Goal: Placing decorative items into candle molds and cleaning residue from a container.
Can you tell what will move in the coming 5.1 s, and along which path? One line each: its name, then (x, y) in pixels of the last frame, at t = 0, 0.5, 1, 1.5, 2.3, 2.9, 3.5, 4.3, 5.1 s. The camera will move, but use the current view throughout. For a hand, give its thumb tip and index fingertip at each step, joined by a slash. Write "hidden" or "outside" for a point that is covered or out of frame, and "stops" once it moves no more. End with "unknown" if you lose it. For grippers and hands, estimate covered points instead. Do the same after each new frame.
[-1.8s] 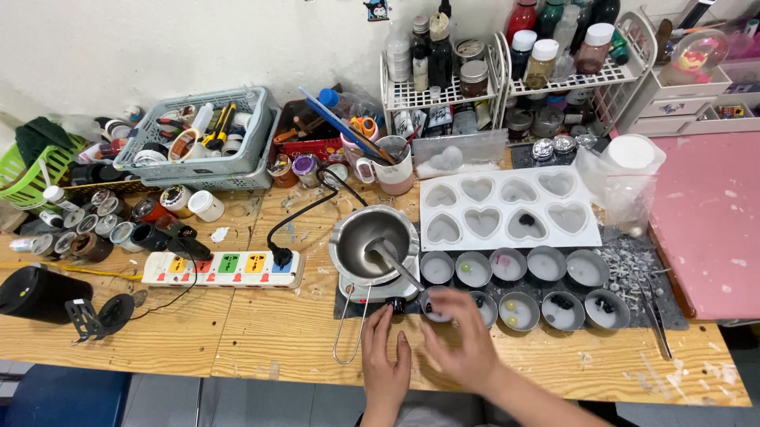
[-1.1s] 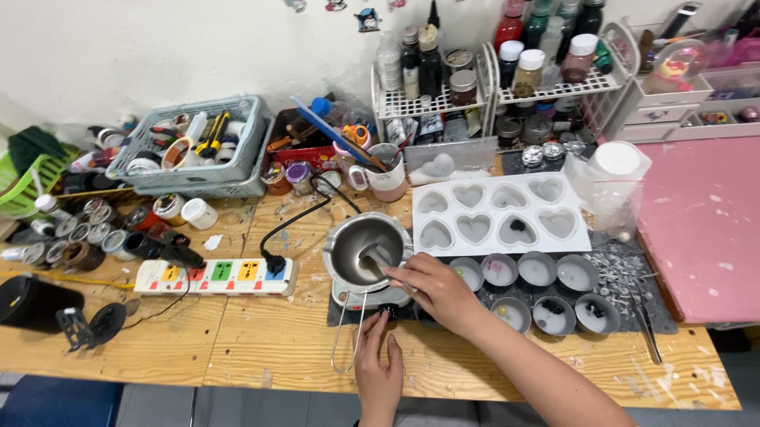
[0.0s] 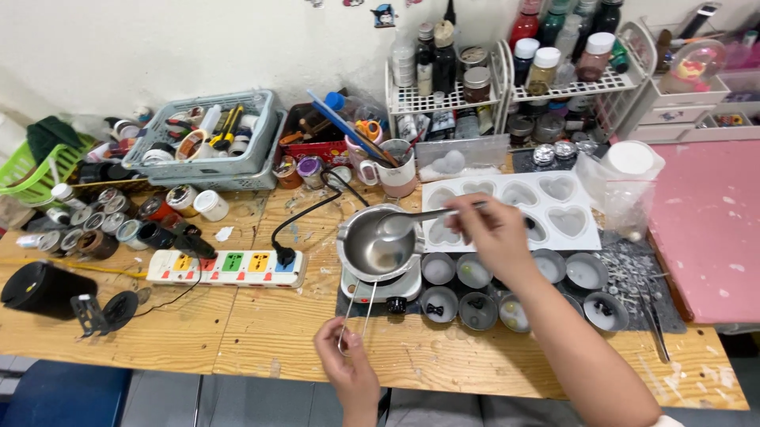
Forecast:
metal spoon: (422, 217) (595, 220) (627, 219) (581, 253) (560, 236) stops
round tealight tin with wax: (511, 268) (511, 268) (511, 268) (511, 268) (519, 269) (520, 266) (546, 250) (523, 253) (526, 261)
small pink decoration: (505, 267) (505, 267) (505, 267) (505, 267) (510, 264) (513, 262) (533, 247) hidden hidden
left hand: (355, 334)/(344, 321) (463, 367)/(455, 372) (504, 267)/(502, 258) (493, 263)/(496, 258) (506, 255)/(500, 248) (502, 265)/(495, 252) (502, 277)/(495, 259) (495, 230)/(523, 231) (514, 247)/(528, 256)
right hand: (459, 208)/(447, 207) (702, 231)/(646, 225) (697, 214)/(672, 217) (591, 291)/(585, 274) (516, 293)/(519, 252) (515, 287)/(525, 250) (532, 273)/(547, 232) (523, 267)/(522, 238) (525, 269)/(527, 258)

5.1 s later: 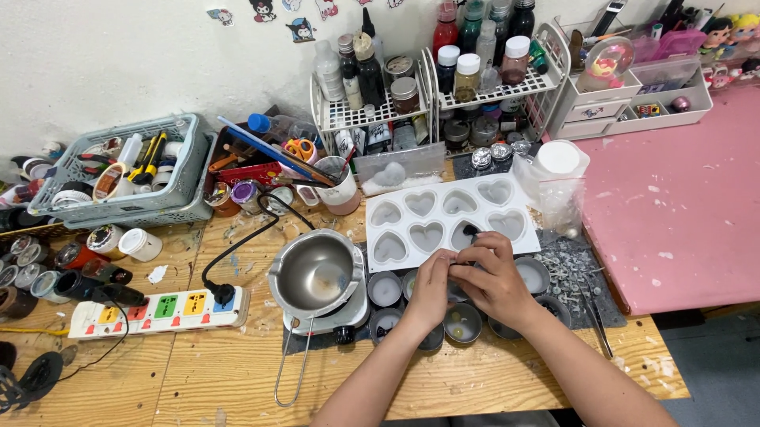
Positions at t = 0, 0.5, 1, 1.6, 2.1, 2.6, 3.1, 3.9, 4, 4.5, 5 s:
left hand: (444, 257)/(460, 265) (447, 261)/(465, 269) (449, 260)/(465, 268) (443, 257)/(459, 265) (445, 251)/(461, 257) (435, 250)/(454, 259) (433, 249)/(452, 254) (439, 247)/(451, 263) (436, 243)/(452, 257) (448, 248)/(462, 260) (433, 242)/(454, 256)
right hand: (454, 281)/(451, 271) (466, 292)/(454, 281) (462, 280)/(457, 271) (457, 286)/(448, 272) (457, 275)/(457, 270) (451, 277)/(450, 267) (450, 275)/(452, 265) (458, 275)/(453, 249) (460, 274)/(461, 252) (466, 275)/(467, 261) (552, 241)/(556, 231)

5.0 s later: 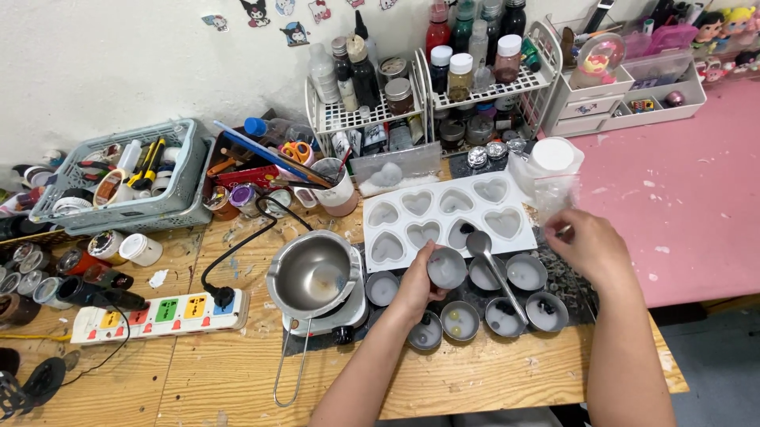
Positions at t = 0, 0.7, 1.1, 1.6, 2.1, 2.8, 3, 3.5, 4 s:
left hand: (429, 241)/(450, 254) (431, 246)/(457, 263) (427, 248)/(448, 258) (427, 246)/(450, 256) (423, 248)/(448, 258) (432, 249)/(456, 259) (428, 250)/(453, 262) (428, 250)/(451, 259) (412, 242)/(438, 250)
right hand: (547, 237)/(550, 228) (449, 275)/(451, 269) (452, 276)/(453, 269) (450, 272)/(455, 264) (449, 289)/(444, 279) (456, 281)/(458, 276) (456, 281)/(456, 275) (454, 282)/(454, 276) (475, 260)/(472, 254)

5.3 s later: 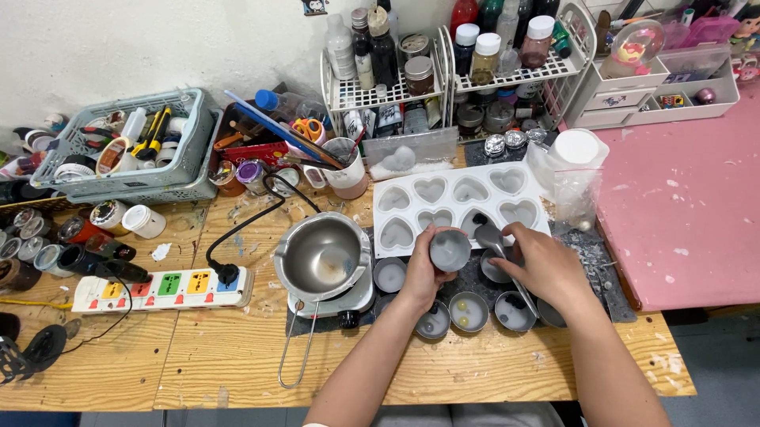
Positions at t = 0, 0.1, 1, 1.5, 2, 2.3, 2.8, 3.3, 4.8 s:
metal spoon: (503, 259) (503, 259) (514, 273) (534, 236) (511, 281) (514, 291) stops
round tealight tin with wax: (449, 250) (452, 251) (467, 274) stops
left hand: (429, 226)/(461, 237) (430, 225)/(460, 237) (466, 263)/(464, 250) (453, 253)/(454, 241) (467, 233)/(449, 224) (468, 224)/(445, 216) (485, 226)/(466, 206) (521, 229)/(507, 195) (525, 212)/(513, 214)
right hand: (492, 264)/(510, 238) (494, 263)/(506, 237) (502, 272)/(495, 244) (535, 244)/(528, 232) (500, 274)/(508, 252) (504, 262)/(513, 241) (536, 203)/(549, 205) (536, 198)/(543, 199) (530, 221)/(533, 208)

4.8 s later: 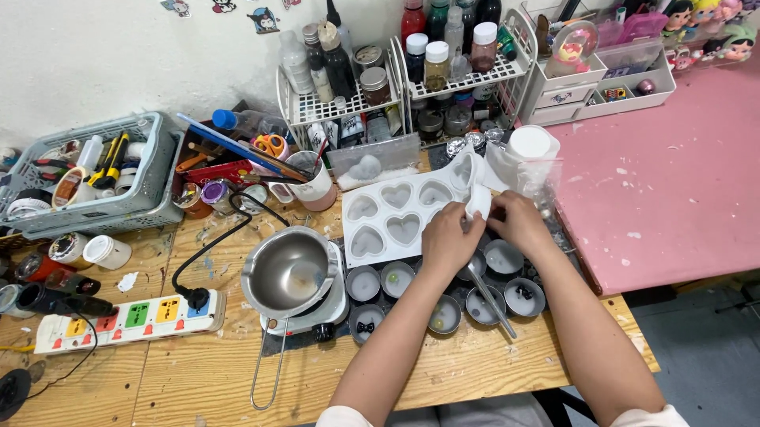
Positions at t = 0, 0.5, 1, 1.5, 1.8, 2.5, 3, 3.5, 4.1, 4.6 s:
translucent wax heart: hidden (477, 209) (475, 209) (476, 218) (479, 221) (447, 224) (302, 263) (303, 275) stops
left hand: (480, 214)/(471, 217) (485, 217)/(469, 187) (486, 223)/(469, 188) (472, 222)/(469, 210) (468, 226)/(470, 216) (435, 212)/(440, 210) (427, 247)/(420, 233) (434, 250)/(425, 238) (446, 243)/(442, 232) (461, 203)/(454, 171)
right hand: (490, 222)/(492, 210) (486, 203)/(491, 195) (486, 198)/(484, 196) (486, 204)/(499, 190) (486, 209)/(499, 192) (464, 221)/(463, 214) (302, 253)/(307, 245) (326, 246)/(330, 235) (482, 185)/(495, 186) (473, 175)/(481, 177)

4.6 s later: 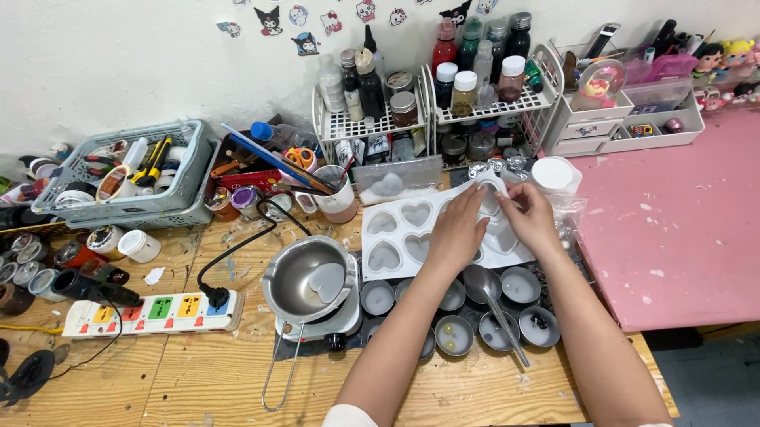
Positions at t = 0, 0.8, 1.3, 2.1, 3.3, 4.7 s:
translucent wax heart: (488, 198) (487, 198) (479, 206) (455, 215) (306, 282) (306, 282)
left hand: (486, 222)/(480, 190) (486, 214)/(482, 181) (475, 208)/(464, 217) (436, 220)/(445, 216) (424, 277)/(424, 262) (457, 263)/(452, 259)
right hand: (498, 196)/(507, 198) (498, 198)/(503, 196) (500, 196)/(508, 185) (470, 215)/(466, 213) (458, 236)/(458, 231) (460, 289)/(469, 273)

